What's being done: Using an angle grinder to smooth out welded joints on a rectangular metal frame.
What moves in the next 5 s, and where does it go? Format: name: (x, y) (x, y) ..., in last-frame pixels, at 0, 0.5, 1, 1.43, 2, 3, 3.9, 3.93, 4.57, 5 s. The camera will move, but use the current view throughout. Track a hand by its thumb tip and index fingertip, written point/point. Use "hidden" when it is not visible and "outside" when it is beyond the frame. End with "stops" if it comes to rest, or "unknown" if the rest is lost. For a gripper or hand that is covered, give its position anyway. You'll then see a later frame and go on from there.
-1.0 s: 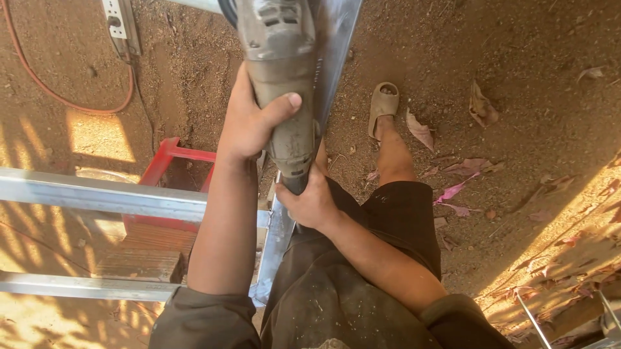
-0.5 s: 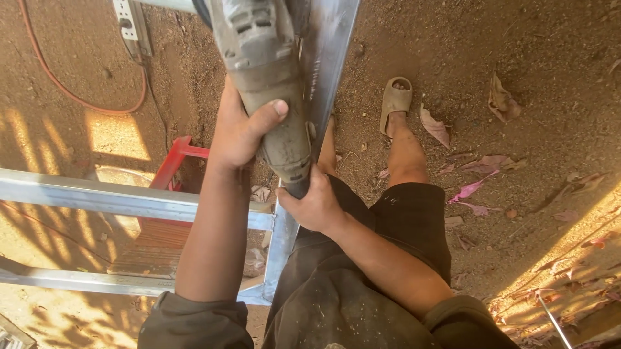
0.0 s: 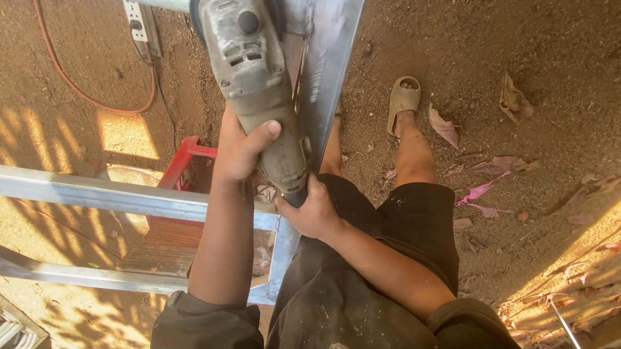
grey angle grinder: (260, 97) (274, 103) (277, 99) (278, 89) (282, 80) (246, 77) (246, 81) (236, 78) (188, 59) (109, 72)
left hand: (291, 130)/(270, 85) (296, 136)/(268, 93) (301, 129)/(276, 81) (295, 113)/(274, 73) (299, 102)/(278, 62) (262, 96)/(254, 57) (246, 110)/(237, 70) (232, 106)/(232, 72) (169, 66)/(183, 49) (58, 60)/(105, 41)
right hand: (276, 201)/(290, 183) (284, 201)/(294, 186) (279, 197)/(291, 183) (279, 191)/(290, 174) (275, 188)/(285, 175) (262, 186)/(275, 162) (253, 192)/(271, 167) (249, 189)/(266, 164) (226, 175)/(240, 151) (184, 159)/(189, 107)

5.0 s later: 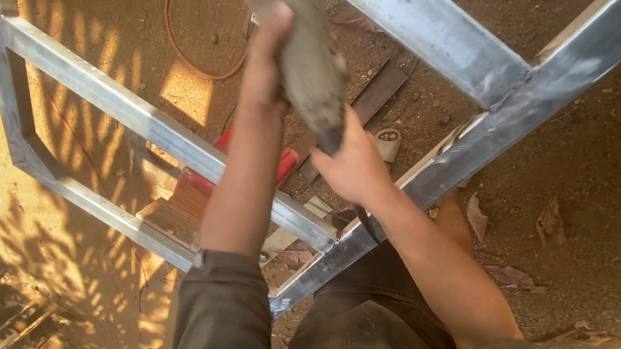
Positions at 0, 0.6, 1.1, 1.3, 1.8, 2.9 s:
grey angle grinder: (306, 48) (317, 38) (467, 124) (344, 56) (362, 86) (313, 51)
left hand: (290, 21)/(317, 20) (341, 42)/(330, 21) (508, 168)/(466, 123) (366, 62)/(357, 44) (387, 105)/(363, 74) (315, 60)/(324, 42)
right hand: (317, 153)/(336, 107) (340, 155)/(357, 105) (427, 243)/(442, 220) (365, 184)/(377, 139) (368, 209)/(378, 182) (348, 174)/(354, 134)

